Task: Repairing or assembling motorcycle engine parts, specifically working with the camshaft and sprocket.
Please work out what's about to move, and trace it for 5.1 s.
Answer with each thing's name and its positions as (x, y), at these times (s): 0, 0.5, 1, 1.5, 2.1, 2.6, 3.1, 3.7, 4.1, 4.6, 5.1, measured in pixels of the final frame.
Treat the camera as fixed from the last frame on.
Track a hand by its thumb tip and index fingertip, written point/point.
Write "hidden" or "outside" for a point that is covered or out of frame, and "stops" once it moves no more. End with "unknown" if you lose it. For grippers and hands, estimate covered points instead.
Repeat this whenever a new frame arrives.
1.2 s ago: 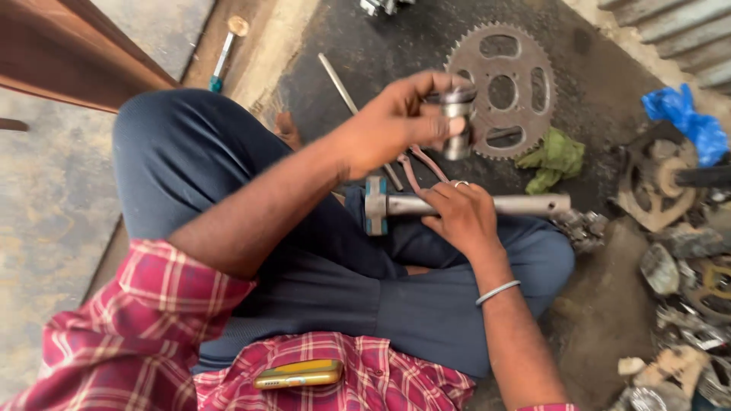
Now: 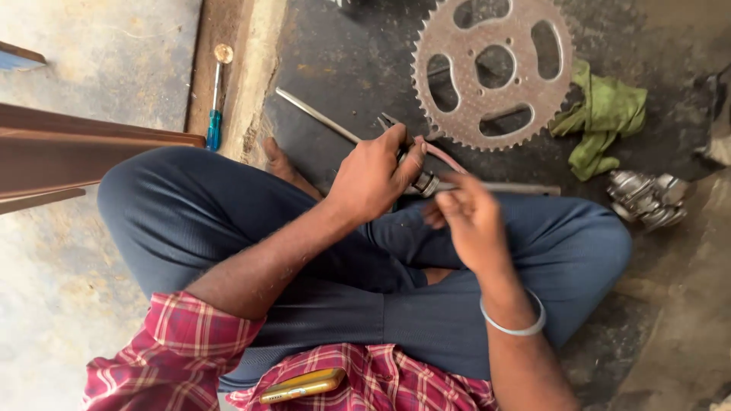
short steel camshaft: (424, 182) (425, 169) (452, 177) (453, 177) (455, 172) (457, 168) (454, 172) (451, 185) (383, 177) (566, 128) (591, 139)
left hand: (421, 147)/(401, 150) (436, 165)/(410, 151) (441, 205)/(418, 176) (431, 198)/(435, 164) (427, 191)/(434, 161) (423, 185)/(432, 155) (423, 188)/(432, 157) (408, 190)/(400, 190) (368, 171)/(350, 181) (541, 131)/(523, 113) (495, 193)/(498, 169)
right hand: (443, 199)/(444, 179) (448, 187)/(429, 173) (469, 190)/(463, 176) (455, 189)/(457, 180) (576, 196)/(540, 204) (485, 176)/(488, 157) (462, 187)/(452, 170) (425, 198)/(436, 148) (569, 232)/(595, 217) (557, 252)/(562, 251) (599, 256)/(608, 263)

